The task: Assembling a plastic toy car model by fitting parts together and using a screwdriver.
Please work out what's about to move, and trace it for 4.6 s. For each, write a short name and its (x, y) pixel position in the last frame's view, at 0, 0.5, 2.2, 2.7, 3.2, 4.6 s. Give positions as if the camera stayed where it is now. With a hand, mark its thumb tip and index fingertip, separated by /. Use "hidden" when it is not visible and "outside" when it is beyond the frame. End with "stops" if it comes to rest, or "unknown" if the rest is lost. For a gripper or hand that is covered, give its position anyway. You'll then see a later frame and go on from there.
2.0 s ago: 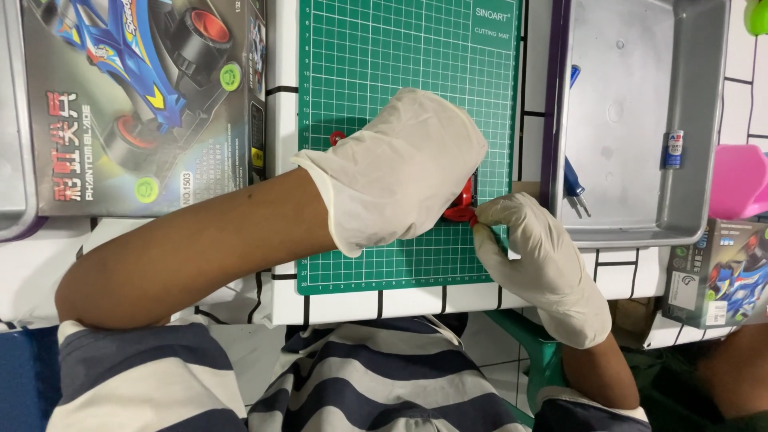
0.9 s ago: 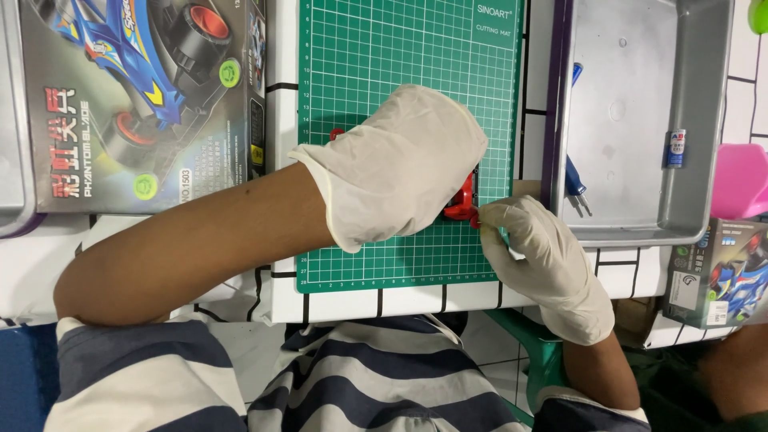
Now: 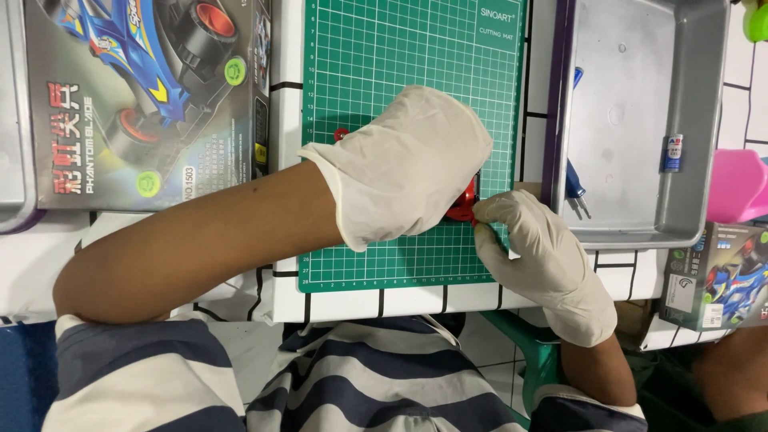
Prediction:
red and black toy car chassis: (416, 181) (417, 181) (435, 189) (446, 179) (424, 164) (420, 158)
left hand: (404, 202)/(400, 199) (401, 207)/(403, 200) (405, 167)/(416, 186) (389, 181)/(410, 186) (403, 215)/(431, 146) (429, 142)/(445, 113)

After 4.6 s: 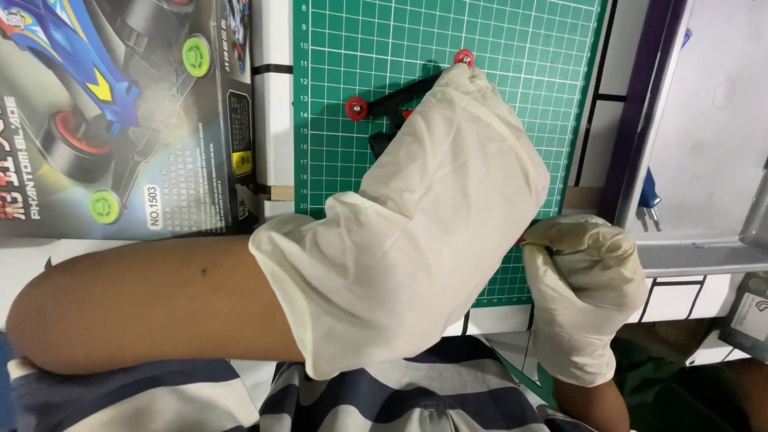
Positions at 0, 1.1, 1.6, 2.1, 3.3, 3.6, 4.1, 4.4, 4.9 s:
left hand: (451, 149)/(475, 109) (456, 152)/(472, 120) (453, 140)/(464, 122) (454, 154)/(451, 156) (454, 152)/(449, 158) (452, 144)/(452, 144) (454, 149)/(452, 152) (454, 151)/(456, 145) (451, 135)/(459, 117)
right hand: (533, 237)/(537, 259) (511, 243)/(523, 265) (541, 239)/(562, 248) (533, 238)/(563, 258) (527, 241)/(542, 255) (529, 240)/(553, 265) (528, 239)/(543, 253) (530, 239)/(555, 272) (531, 237)/(554, 262)

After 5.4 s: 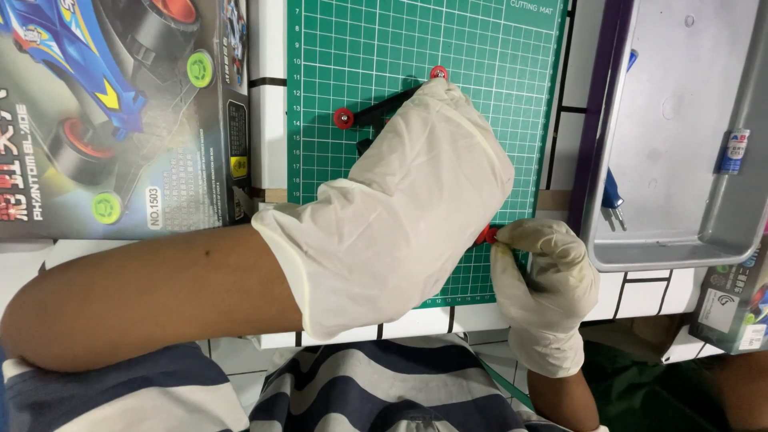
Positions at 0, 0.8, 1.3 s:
left hand: (435, 156)/(441, 142) (434, 151)/(427, 171) (430, 162)/(433, 161)
right hand: (504, 238)/(534, 239) (501, 235)/(544, 222) (507, 233)/(536, 229)

